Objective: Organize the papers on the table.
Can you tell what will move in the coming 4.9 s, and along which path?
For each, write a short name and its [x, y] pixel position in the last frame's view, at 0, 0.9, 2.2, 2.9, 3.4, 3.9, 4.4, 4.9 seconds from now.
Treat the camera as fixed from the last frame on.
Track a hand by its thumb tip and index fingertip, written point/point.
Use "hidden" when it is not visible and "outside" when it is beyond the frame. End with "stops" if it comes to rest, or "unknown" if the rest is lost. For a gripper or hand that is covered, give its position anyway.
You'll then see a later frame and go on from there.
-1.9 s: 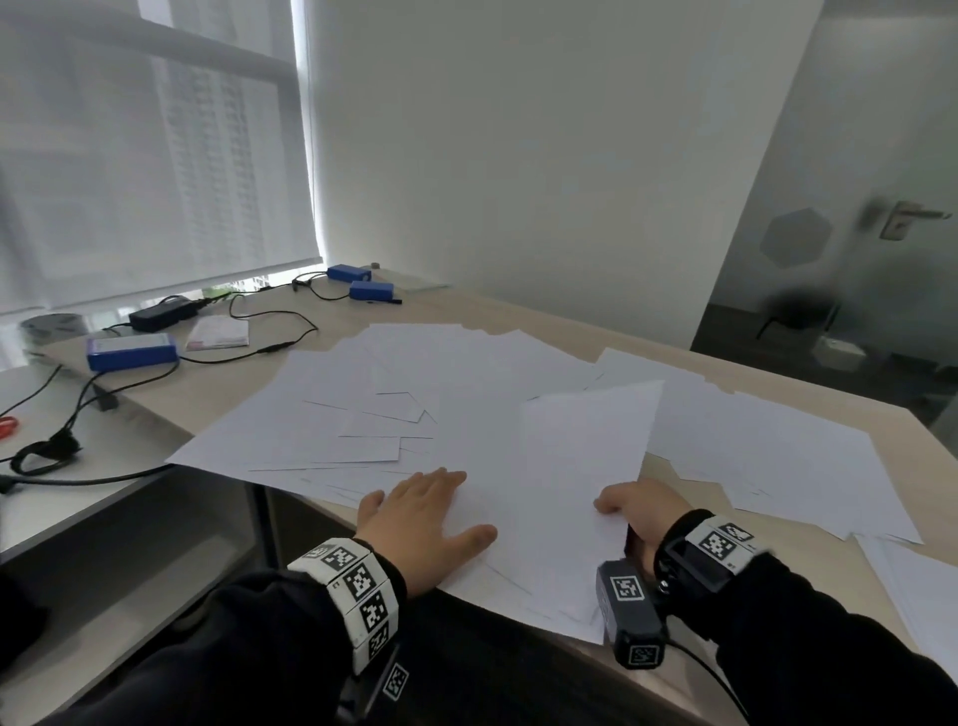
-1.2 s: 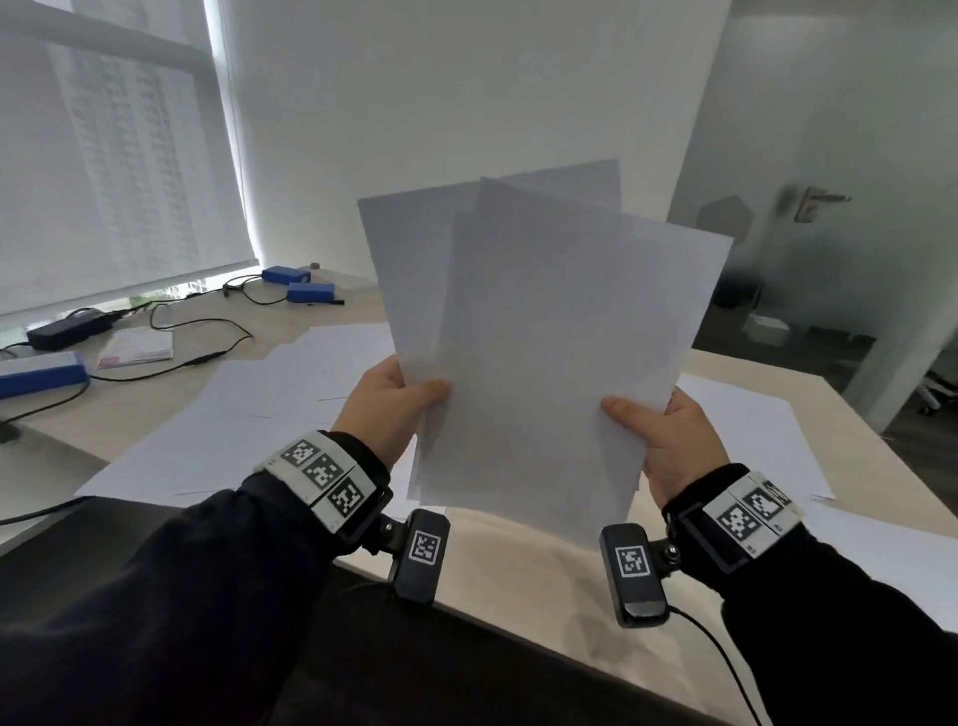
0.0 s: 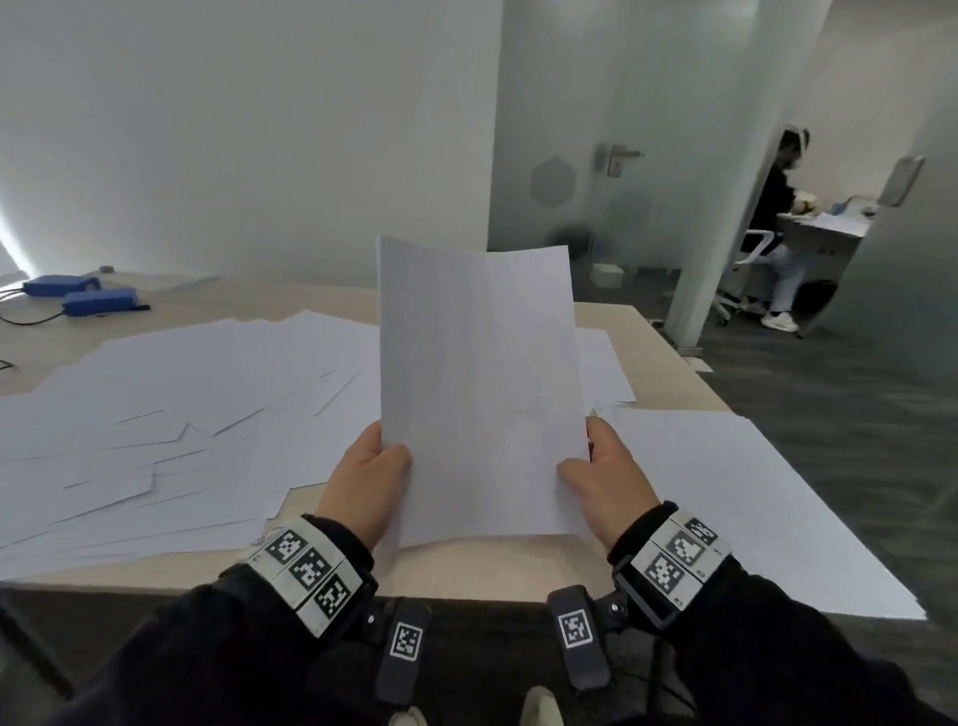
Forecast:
bunch of white paper sheets: [482, 392] [767, 510] hidden hidden hidden hidden hidden hidden
bunch of white paper sheets: hidden hidden outside outside outside [60, 518] [87, 504] [129, 373]
left hand: [402, 455]/[423, 435] [702, 516]/[685, 493] [173, 548]/[171, 501] [111, 606]/[86, 535] [101, 619]/[98, 539] [4, 587]/[79, 544] [33, 550]/[78, 527] [23, 356]/[23, 371]
right hand: [566, 468]/[552, 431] [866, 528]/[852, 511] [283, 423]/[270, 430] [81, 476]/[60, 501] [169, 395]/[151, 420] [238, 405]/[216, 428] [282, 400]/[259, 420] [345, 379]/[328, 386]

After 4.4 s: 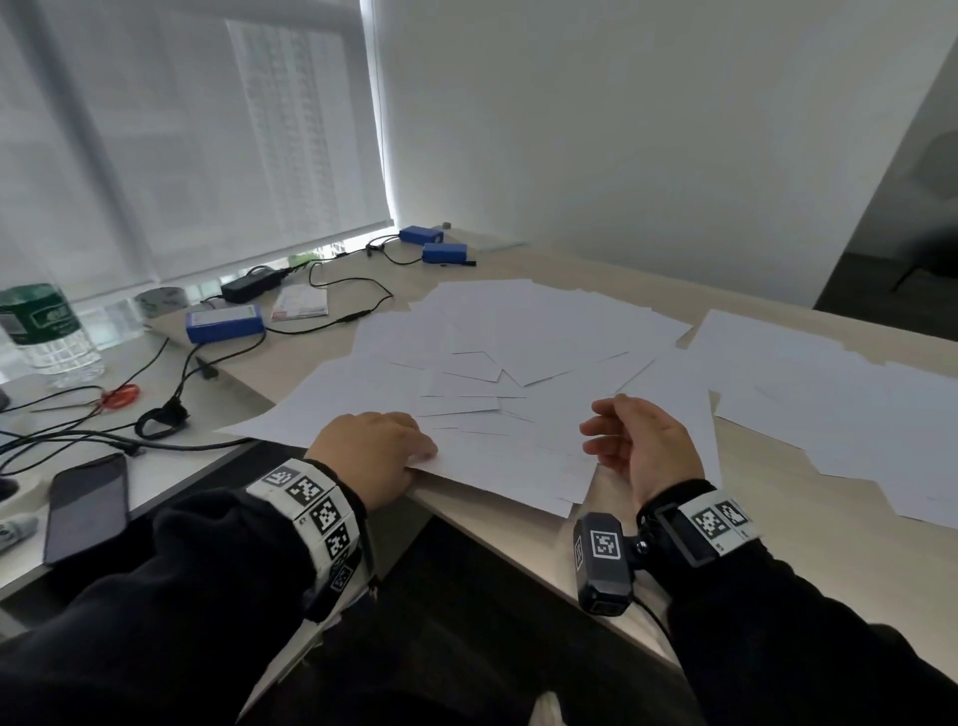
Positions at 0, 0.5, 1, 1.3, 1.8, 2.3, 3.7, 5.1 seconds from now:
bunch of white paper sheets: [449, 442] [507, 339] [525, 289] [550, 254] [560, 303] [639, 219] [802, 423] [950, 573]
left hand: [409, 462]/[433, 453] [444, 307]/[436, 317] [472, 171]/[470, 202] [485, 100]/[480, 143] [506, 143]/[506, 169] [531, 164]/[538, 182] [585, 526]/[647, 559] [691, 460]/[663, 449]
right hand: [620, 400]/[593, 415] [699, 399]/[674, 400] [680, 429]/[661, 433] [682, 436]/[667, 432] [529, 537]/[522, 505] [597, 424]/[572, 465] [909, 497]/[893, 502] outside

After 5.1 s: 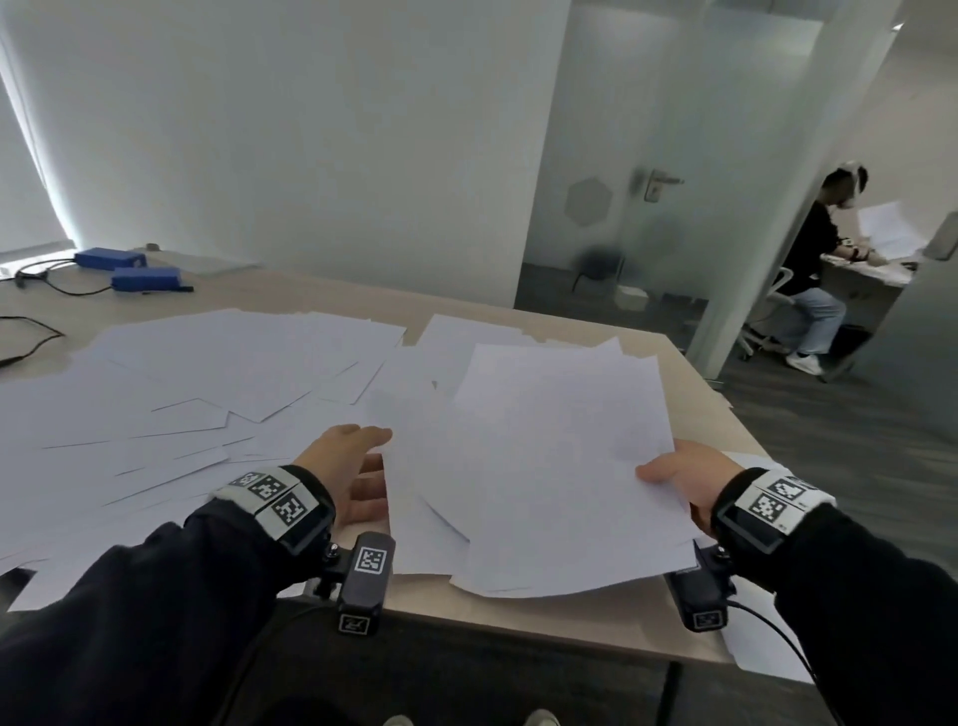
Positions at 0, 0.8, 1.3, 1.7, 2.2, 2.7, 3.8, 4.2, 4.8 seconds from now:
bunch of white paper sheets: [546, 467] [512, 473] [495, 458] [510, 309] [526, 376] [534, 387] [808, 531] [812, 579] [793, 552]
left hand: [391, 438]/[378, 436] [387, 484]/[395, 470] [422, 448]/[425, 431] [436, 357]/[431, 339] [482, 388]/[468, 361] [464, 399]/[457, 386] [718, 541]/[712, 475] [737, 561]/[722, 533] [491, 558]/[505, 557]
right hand: [641, 480]/[627, 466] [581, 442]/[582, 442] [551, 419]/[553, 435] [570, 391]/[572, 375] [570, 378]/[584, 356] [595, 423]/[592, 399] [910, 580]/[890, 527] [922, 589]/[904, 569] [556, 470]/[548, 450]

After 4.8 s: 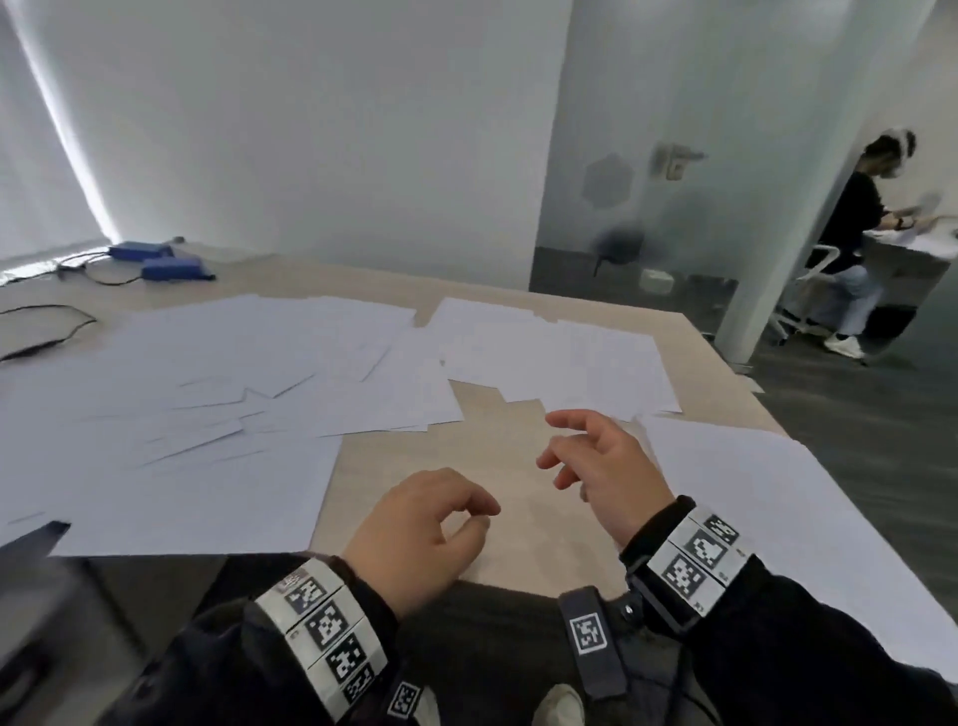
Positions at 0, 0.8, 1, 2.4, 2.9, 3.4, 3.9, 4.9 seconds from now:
bunch of white paper sheets: hidden [100, 443] [105, 438] [139, 429] [174, 361] [59, 264] [238, 220] [486, 458]
left hand: [486, 517]/[501, 517] [64, 518]/[108, 468] [99, 475]/[112, 459] outside/[46, 473] [8, 329]/[34, 320] outside [45, 92]/[65, 141] [382, 521]/[438, 496]
right hand: [555, 436]/[547, 417] [314, 386]/[294, 384] [300, 382]/[278, 387] [312, 376]/[292, 379] [301, 377]/[280, 381] [304, 376]/[285, 377] [351, 349]/[321, 398] [594, 379]/[552, 420]

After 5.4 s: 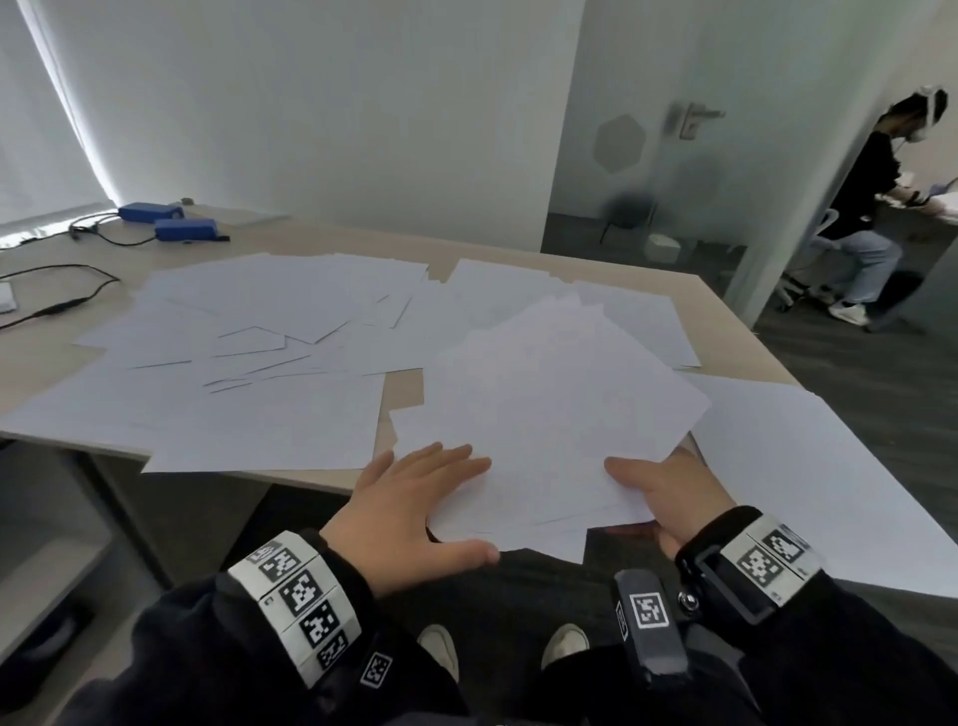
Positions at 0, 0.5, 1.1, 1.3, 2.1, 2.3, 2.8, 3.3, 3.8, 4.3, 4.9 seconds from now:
bunch of white paper sheets: [551, 427] [556, 402] [522, 433] [523, 441] [560, 295] [569, 321] [558, 352] [681, 415] [761, 483] [756, 449] [756, 449]
left hand: [493, 548]/[493, 455] [430, 412]/[448, 411] [424, 410]/[437, 417] [430, 417]/[444, 419] [491, 296]/[485, 273] [495, 339]/[484, 314] [481, 399]/[496, 386] [656, 452]/[651, 373] [771, 496]/[757, 479] [674, 476]/[676, 473] [335, 441]/[332, 417]
right hand: [604, 463]/[603, 445] [649, 446]/[664, 444] [682, 412]/[676, 429] [678, 402]/[665, 416] [659, 326]/[661, 307] [647, 356]/[657, 334] [641, 443]/[638, 401] [851, 487]/[865, 444] [945, 523]/[947, 490] [778, 443]/[768, 419] [446, 355]/[433, 360]

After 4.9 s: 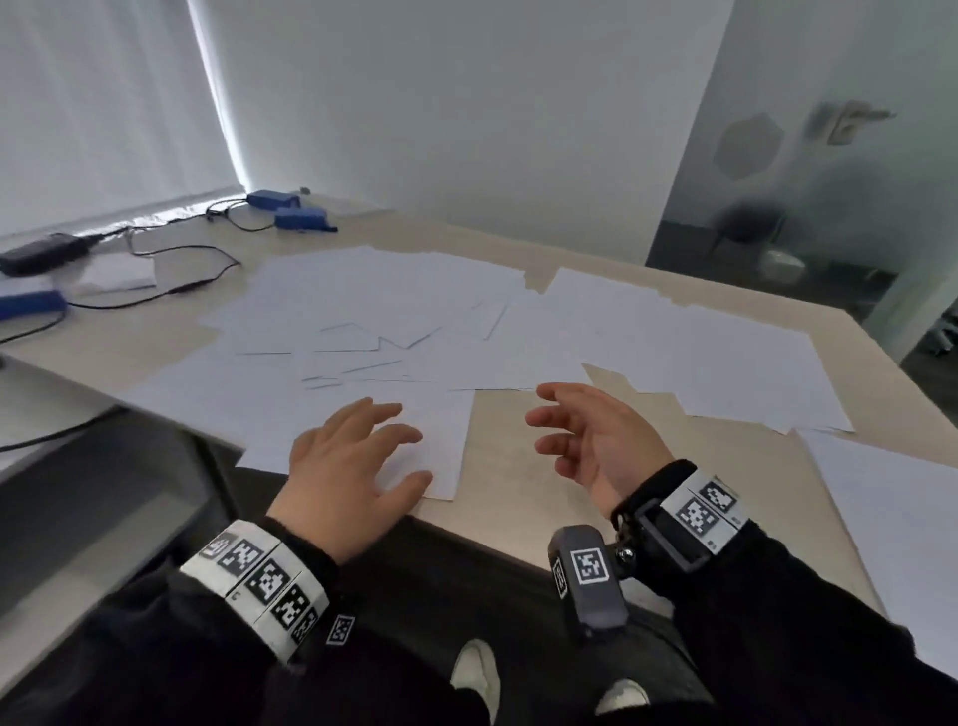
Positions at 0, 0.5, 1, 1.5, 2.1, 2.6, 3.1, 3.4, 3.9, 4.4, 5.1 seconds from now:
bunch of white paper sheets: [359, 427] [359, 427] [339, 438] [336, 436] [339, 426] [316, 399] [368, 324] [384, 221] [583, 235] [614, 456] [659, 543]
left hand: [426, 471]/[423, 438] [315, 491]/[279, 396] [276, 481]/[296, 441] [237, 459]/[295, 426] [227, 446]/[290, 415] [194, 411]/[250, 395] [251, 309]/[276, 325] [256, 136]/[275, 165] [457, 142]/[491, 150] [511, 511]/[548, 492] [496, 555]/[570, 511]
right hand: [555, 391]/[539, 393] [437, 342]/[418, 352] [402, 327]/[387, 342] [373, 319]/[351, 343] [388, 291]/[356, 316] [404, 269]/[382, 293] [475, 342]/[466, 357] [531, 312]/[522, 347] [717, 278]/[588, 327] [794, 382]/[675, 439] [804, 547]/[782, 518]

